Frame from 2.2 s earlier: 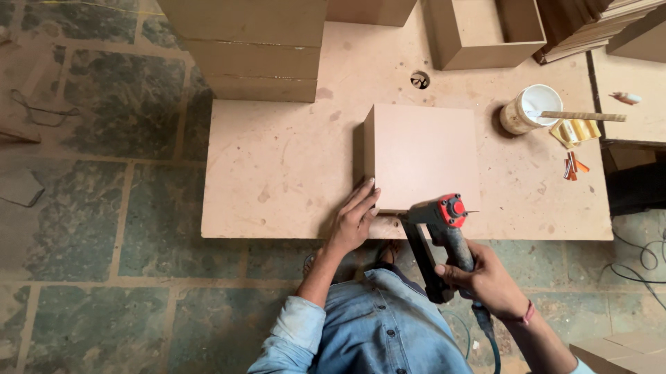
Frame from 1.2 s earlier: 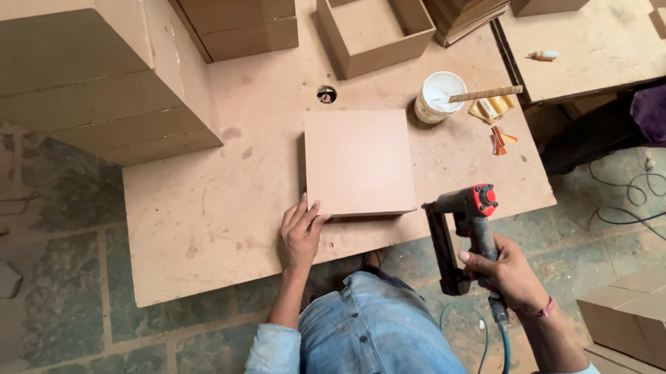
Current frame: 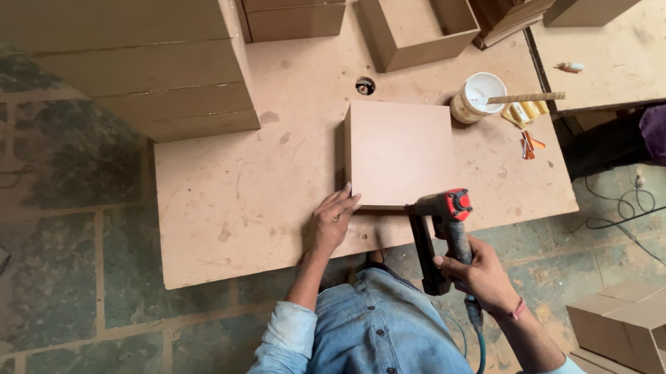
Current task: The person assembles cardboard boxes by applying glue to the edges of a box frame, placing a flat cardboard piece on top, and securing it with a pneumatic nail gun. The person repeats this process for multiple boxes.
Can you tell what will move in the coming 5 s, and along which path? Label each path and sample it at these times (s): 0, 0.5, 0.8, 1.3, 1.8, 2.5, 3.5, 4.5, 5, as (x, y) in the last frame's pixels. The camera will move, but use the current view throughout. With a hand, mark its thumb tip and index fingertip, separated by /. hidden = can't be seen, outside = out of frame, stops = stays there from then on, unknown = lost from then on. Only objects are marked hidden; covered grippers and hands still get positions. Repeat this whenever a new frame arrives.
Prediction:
shallow square cardboard box: (399, 156) (400, 153) (400, 150) (398, 150) (395, 155) (373, 162) (384, 157) (388, 152) (381, 144)
red and grey pneumatic nail gun: (442, 236) (435, 230) (401, 223) (396, 226) (452, 239) (498, 200) (467, 222) (425, 237) (464, 210)
left hand: (354, 206)/(359, 193) (354, 204)/(360, 192) (353, 203)/(361, 191) (354, 202)/(362, 190) (359, 141)/(355, 117) (369, 222)/(343, 208) (372, 218)/(354, 201) (360, 218)/(362, 204) (344, 142)/(327, 104)
right hand: (437, 259)/(438, 244) (431, 256)/(433, 240) (401, 250)/(399, 226) (398, 252)/(397, 230) (442, 257)/(452, 257) (483, 223)/(478, 209) (464, 249)/(454, 225) (427, 261)/(421, 238) (452, 221)/(460, 225)

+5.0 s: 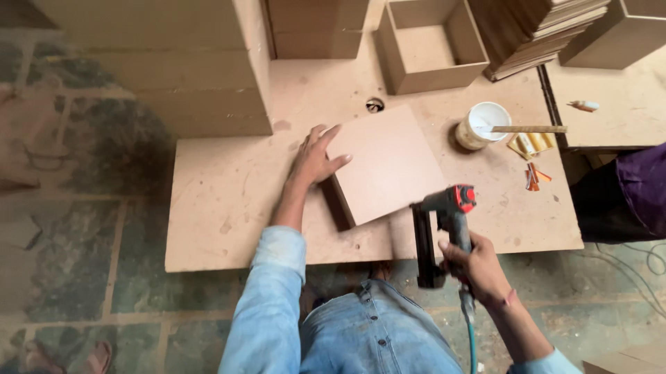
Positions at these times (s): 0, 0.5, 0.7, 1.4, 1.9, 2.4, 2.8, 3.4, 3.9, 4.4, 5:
shallow square cardboard box: (383, 165) (403, 178) (402, 177) (404, 173) (410, 172) (411, 173) (404, 175) (396, 174) (386, 167) (357, 191) (364, 189)
red and grey pneumatic nail gun: (445, 231) (489, 257) (484, 257) (450, 250) (430, 247) (430, 248) (509, 233) (495, 204) (501, 201) stops
wooden glue brush stick: (523, 129) (523, 129) (523, 129) (523, 129) (523, 129) (523, 129) (523, 129) (523, 129) (523, 129) (519, 128) (505, 140)
left hand: (348, 159)/(337, 124) (377, 227)/(362, 203) (376, 227)/(361, 203) (371, 222)/(363, 202) (365, 222)/(369, 204) (367, 222)/(372, 204) (381, 224)/(363, 206) (371, 156)/(348, 142) (325, 213)/(312, 185) (316, 226)/(304, 217) (313, 219)/(308, 207)
right hand: (441, 244)/(448, 249) (488, 269)/(488, 259) (482, 273)/(483, 260) (443, 269)/(442, 249) (419, 269)/(420, 248) (419, 269)/(420, 251) (509, 241)/(504, 236) (493, 178)/(496, 168) (438, 230)/(442, 186) (493, 150)/(491, 122) (510, 153)/(507, 151)

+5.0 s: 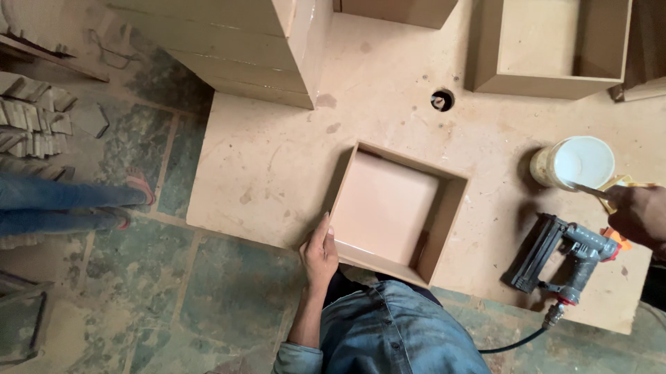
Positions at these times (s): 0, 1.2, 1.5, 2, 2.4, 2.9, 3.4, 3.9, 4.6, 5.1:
shallow square cardboard box: (394, 213) (388, 212) (392, 211) (396, 214) (408, 224) (416, 221) (410, 224) (416, 224) (427, 224) (426, 225)
wooden glue brush stick: (614, 197) (513, 231) (489, 260) (468, 322) (433, 337) (390, 347) (454, 337) (389, 344) (457, 333) (473, 330)
left hand: (329, 229)/(326, 215) (320, 215)/(319, 195) (319, 213)/(319, 196) (338, 245)/(331, 229) (325, 240)/(321, 222) (355, 247)/(374, 207) (374, 272)/(377, 258) (345, 245)/(361, 206) (386, 280)/(387, 261) (341, 253)/(335, 234)
right hand: (613, 207)/(611, 203) (499, 232)/(490, 212) (489, 248)/(473, 236) (473, 316)/(461, 298) (445, 328)/(441, 308) (403, 335)/(399, 314) (442, 329)/(447, 308) (384, 331)/(395, 308) (440, 320)/(453, 299) (459, 325)/(468, 306)

